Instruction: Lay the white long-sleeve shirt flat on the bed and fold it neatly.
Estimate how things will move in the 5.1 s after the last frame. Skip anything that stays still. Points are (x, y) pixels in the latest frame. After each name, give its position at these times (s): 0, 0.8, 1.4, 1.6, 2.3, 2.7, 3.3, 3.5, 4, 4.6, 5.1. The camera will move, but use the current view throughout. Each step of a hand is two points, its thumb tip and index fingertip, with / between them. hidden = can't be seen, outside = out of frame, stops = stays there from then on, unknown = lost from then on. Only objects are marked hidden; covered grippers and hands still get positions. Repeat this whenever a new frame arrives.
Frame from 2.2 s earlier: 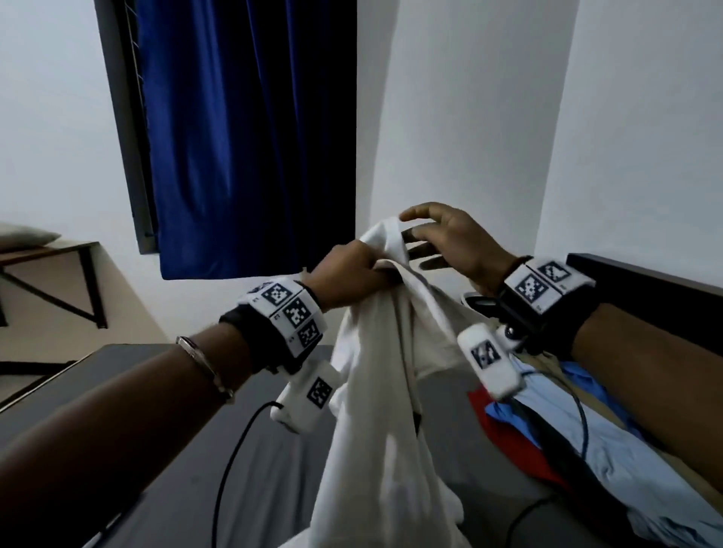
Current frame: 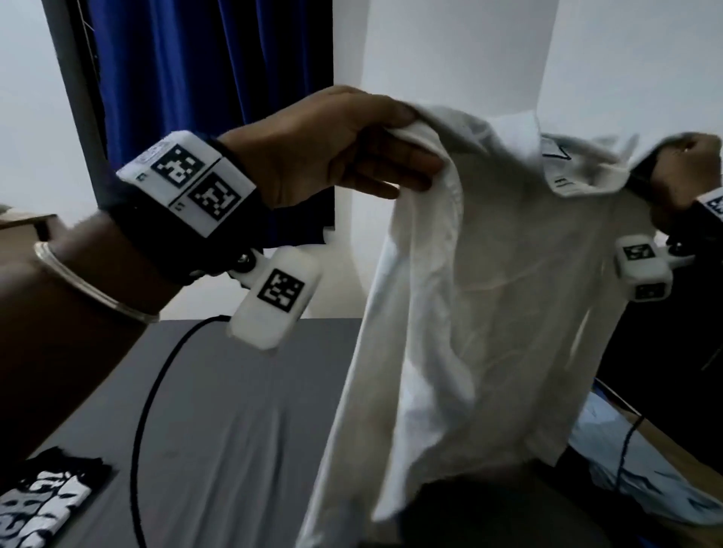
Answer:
white long-sleeve shirt: (491, 322) (350, 445) (321, 467) (323, 466) (293, 470) (302, 461) (315, 492) (312, 491) (320, 498) (313, 487) (308, 484)
left hand: (405, 117)/(428, 141) (188, 426)/(199, 458) (147, 502)/(116, 538) (157, 494)/(132, 516) (126, 492)/(103, 528) (148, 521)/(161, 524) outside outside outside outside outside
right hand: (673, 121)/(650, 142) (328, 299)/(336, 308) (263, 368)/(283, 360) (242, 405)/(279, 379) (235, 396)/(239, 387) (325, 456)/(326, 437) outside outside outside outside outside

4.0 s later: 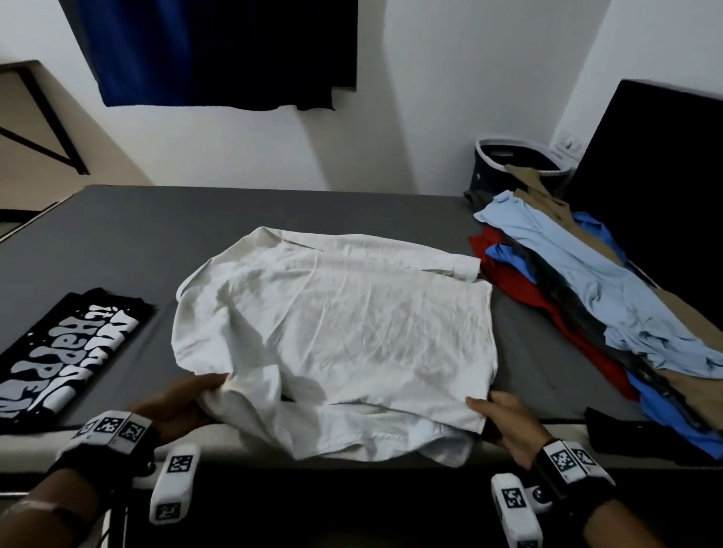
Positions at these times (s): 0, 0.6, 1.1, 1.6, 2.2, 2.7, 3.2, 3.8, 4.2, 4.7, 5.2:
white long-sleeve shirt: (345, 337) (337, 329) (333, 327) (332, 324) (338, 327) (337, 327) (338, 328) (348, 326) (346, 334) stops
left hand: (230, 384)/(241, 389) (205, 407)/(186, 409) (398, 396)/(396, 395) (490, 436)/(474, 399) (482, 418)/(484, 433) (463, 387)/(465, 419) (475, 414)/(469, 418) (204, 362)/(183, 359) (203, 393)/(207, 403) (203, 382)/(212, 384) (196, 367)/(202, 376)
right hand: (468, 399)/(464, 399) (476, 404)/(481, 408) (485, 412)/(490, 423) (496, 342)/(503, 341) (480, 288)/(483, 294) (484, 284)/(485, 279) (476, 289)/(485, 283) (357, 423)/(358, 374) (279, 444)/(279, 433) (230, 454)/(231, 457) (256, 465)/(252, 465)

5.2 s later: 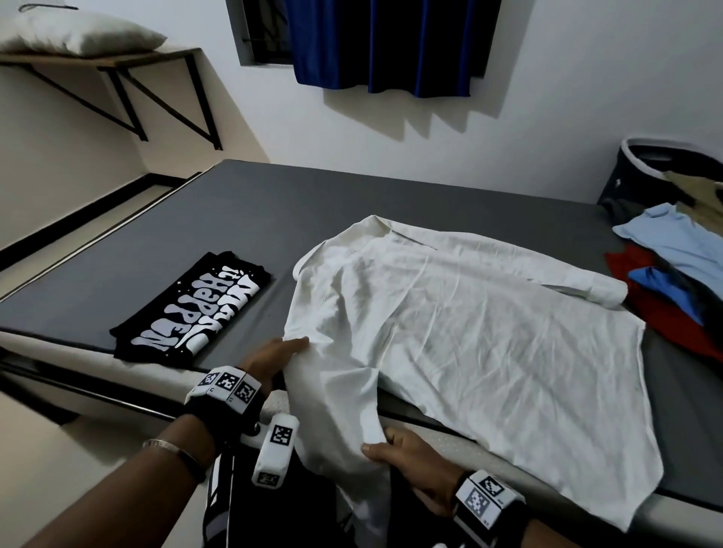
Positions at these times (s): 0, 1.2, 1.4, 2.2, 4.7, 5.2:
left hand: (311, 342)/(313, 350) (300, 330)/(310, 325) (299, 323)/(313, 321) (293, 337)/(290, 341) (281, 314)/(276, 304) (288, 311)/(289, 299)
right hand: (360, 453)/(355, 451) (493, 493)/(476, 457) (504, 450)/(490, 441) (597, 527)/(572, 482) (638, 398)/(622, 381) unknown

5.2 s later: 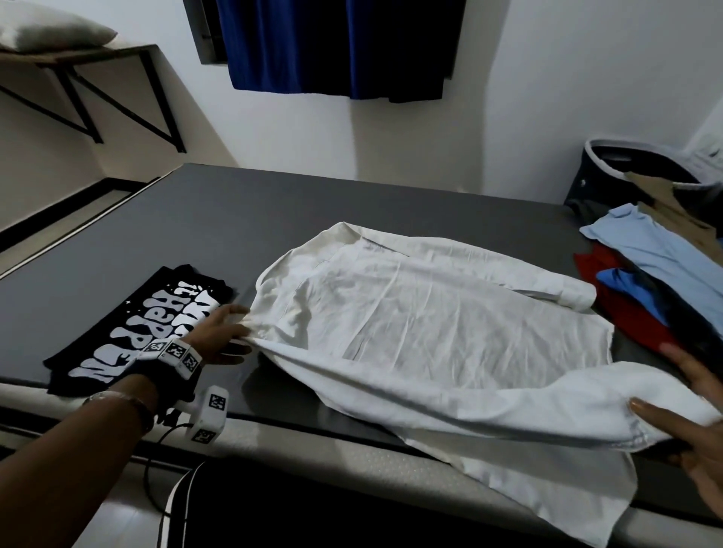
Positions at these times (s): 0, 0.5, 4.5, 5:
white long-sleeve shirt: (435, 339) hidden (438, 300) (443, 301)

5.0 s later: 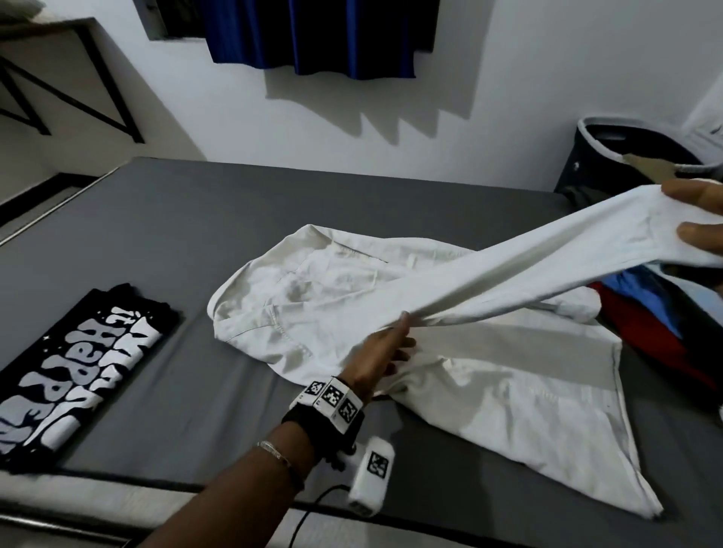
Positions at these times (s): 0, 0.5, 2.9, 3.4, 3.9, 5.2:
white long-sleeve shirt: (424, 328) (425, 338) hidden hidden (422, 342) (419, 346)
left hand: (405, 311)/(417, 334) (377, 359)/(359, 365) unknown

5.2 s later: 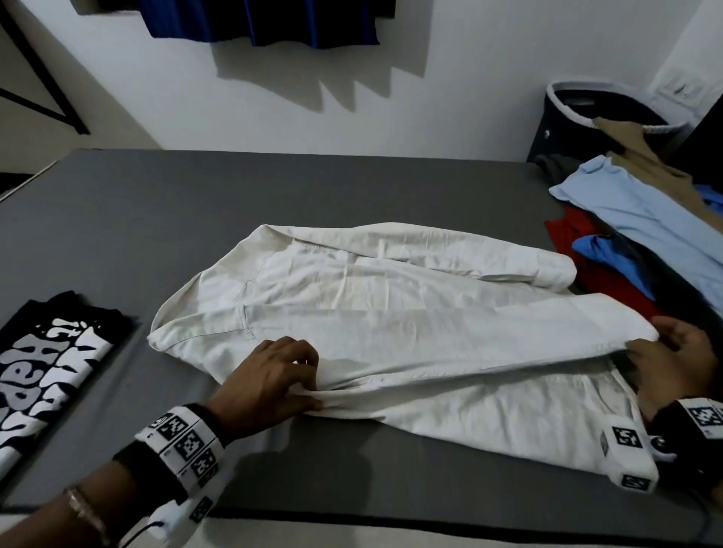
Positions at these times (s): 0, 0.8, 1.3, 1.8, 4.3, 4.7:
white long-sleeve shirt: (395, 333) (397, 329) (399, 333) (394, 336) (395, 346) (396, 352)
left hand: (323, 407)/(309, 396) (382, 401)/(375, 345) (325, 373)/(322, 329) (309, 306)/(306, 316) (312, 236)/(311, 246) (258, 251)/(268, 248)
right hand: (624, 349)/(640, 324) (413, 382)/(406, 342) (525, 365)/(527, 329) (541, 286)/(548, 274) unknown

